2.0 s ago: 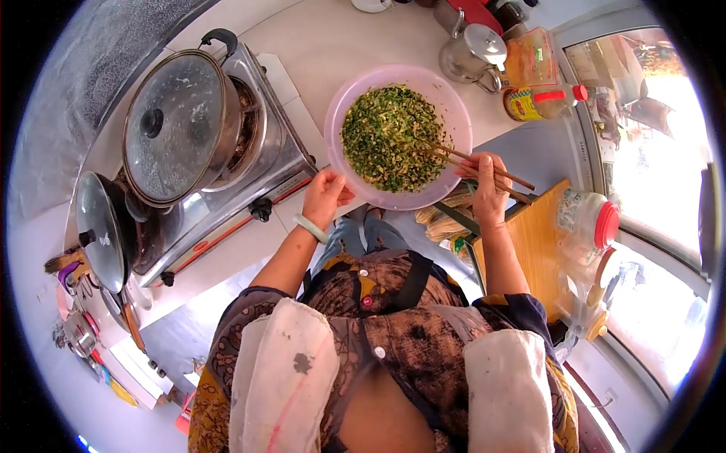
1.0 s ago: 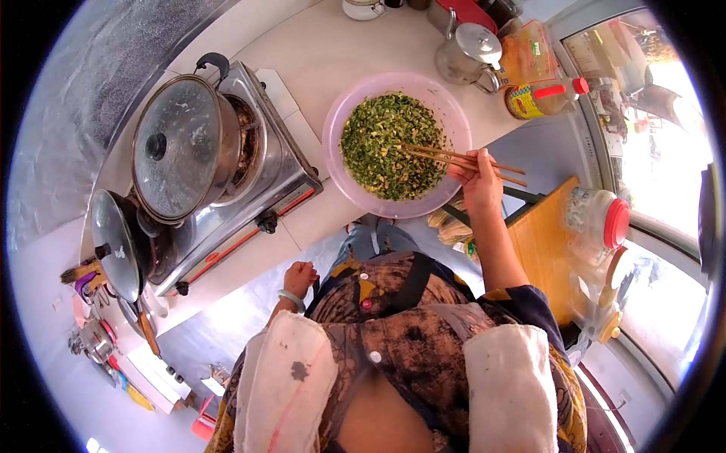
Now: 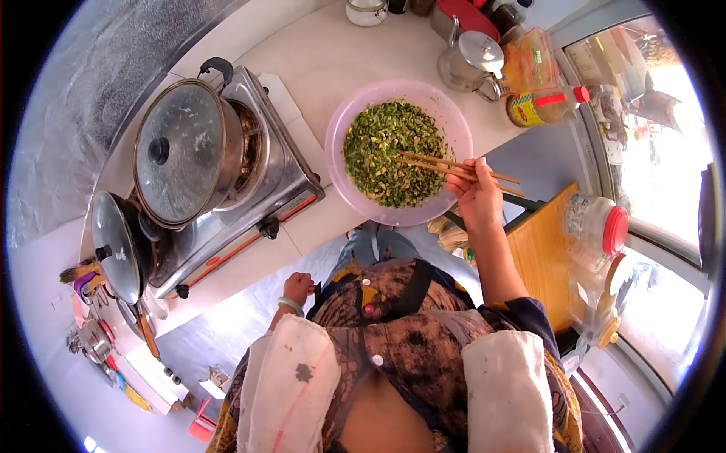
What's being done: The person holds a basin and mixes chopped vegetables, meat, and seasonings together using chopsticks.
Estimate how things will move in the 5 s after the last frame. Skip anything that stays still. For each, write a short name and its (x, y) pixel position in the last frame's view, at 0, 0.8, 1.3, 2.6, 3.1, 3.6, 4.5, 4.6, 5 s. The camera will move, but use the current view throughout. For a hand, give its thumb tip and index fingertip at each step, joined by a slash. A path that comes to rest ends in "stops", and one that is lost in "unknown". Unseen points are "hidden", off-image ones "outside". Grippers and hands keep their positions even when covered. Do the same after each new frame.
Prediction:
pair of wooden chopsticks: (459, 172) (640, 259) (503, 180) (473, 166) (392, 179) (462, 176) (408, 214) (402, 196) (456, 177)
left hand: (309, 274)/(311, 278) (326, 274)/(325, 279) (320, 258)/(322, 273) (363, 208)/(361, 208) (358, 204)/(357, 202) (351, 198)/(352, 198) stops
right hand: (483, 162)/(469, 163) (665, 177)/(650, 214) (506, 171)/(495, 171) (467, 157)/(461, 152) (400, 197)/(394, 183) (448, 165)/(443, 157) (394, 212)/(389, 201) (399, 199)/(395, 191) (440, 163)/(435, 155)

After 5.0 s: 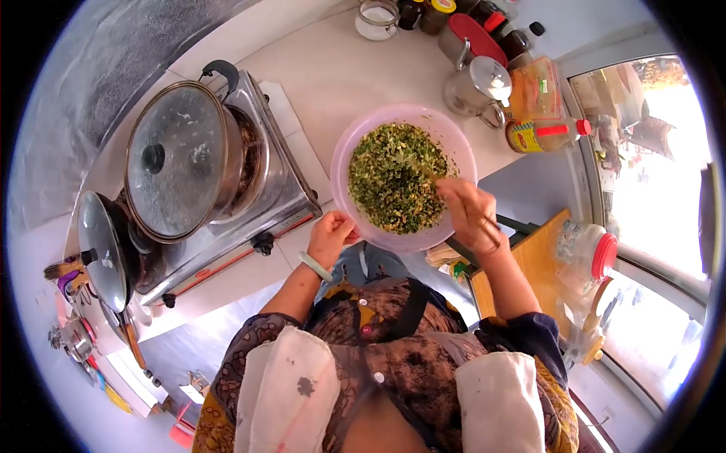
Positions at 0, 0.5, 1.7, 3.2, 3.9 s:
pair of wooden chopsticks: (463, 208) (459, 200) (470, 192) (487, 209) (440, 228)
left hand: (351, 220)/(351, 221) (350, 221)/(350, 221) (352, 219)/(352, 220) (355, 226)/(355, 227) (363, 233)/(363, 234)
right hand: (447, 194)/(444, 186) (446, 187)/(438, 185) (459, 183)/(455, 180) (484, 202)/(480, 206) (429, 215)/(423, 214)

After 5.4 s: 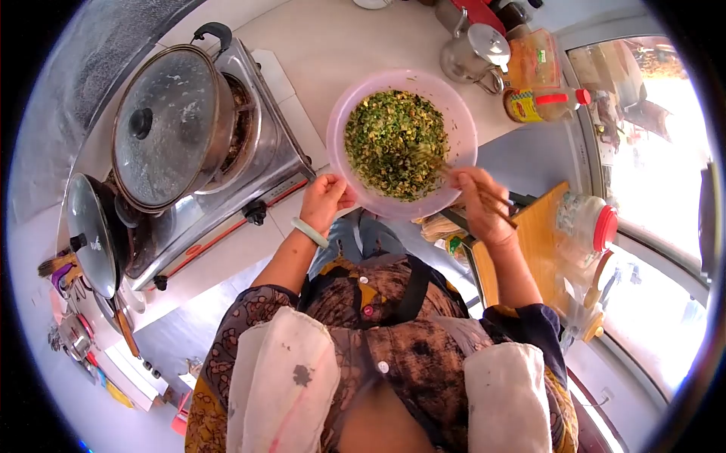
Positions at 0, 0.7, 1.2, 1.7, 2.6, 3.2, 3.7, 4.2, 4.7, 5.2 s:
pair of wooden chopsticks: (473, 187) (463, 203) (430, 186) (379, 195) (430, 174) (433, 89) (437, 82) (460, 114) (441, 78) (380, 50)
right hand: (464, 179)/(458, 173) (459, 194)/(453, 190) (416, 172)/(410, 171) (384, 198)/(373, 186) (426, 171)/(420, 162) (420, 81)/(415, 90) (439, 70)/(433, 79) (438, 106)/(432, 111) (423, 68)/(421, 82) (368, 46)/(375, 52)

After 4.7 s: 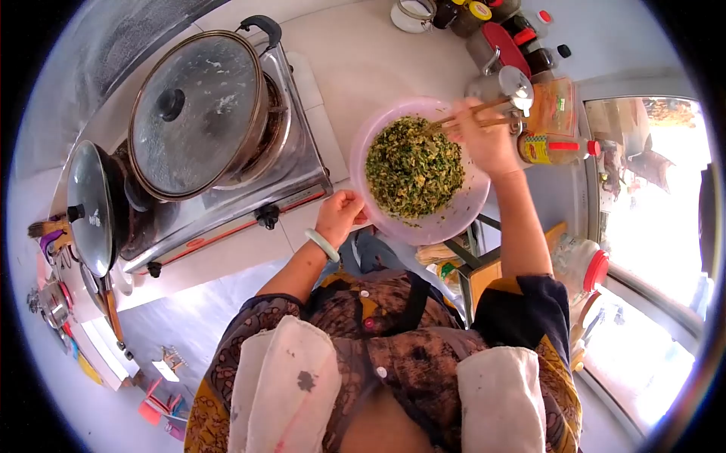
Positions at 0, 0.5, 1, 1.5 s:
pair of wooden chopsticks: (474, 118) (421, 79) (391, 202) (383, 189)
right hand: (460, 105)/(454, 118) (412, 74)/(415, 80) (393, 201)/(390, 201) (377, 191)/(373, 190)

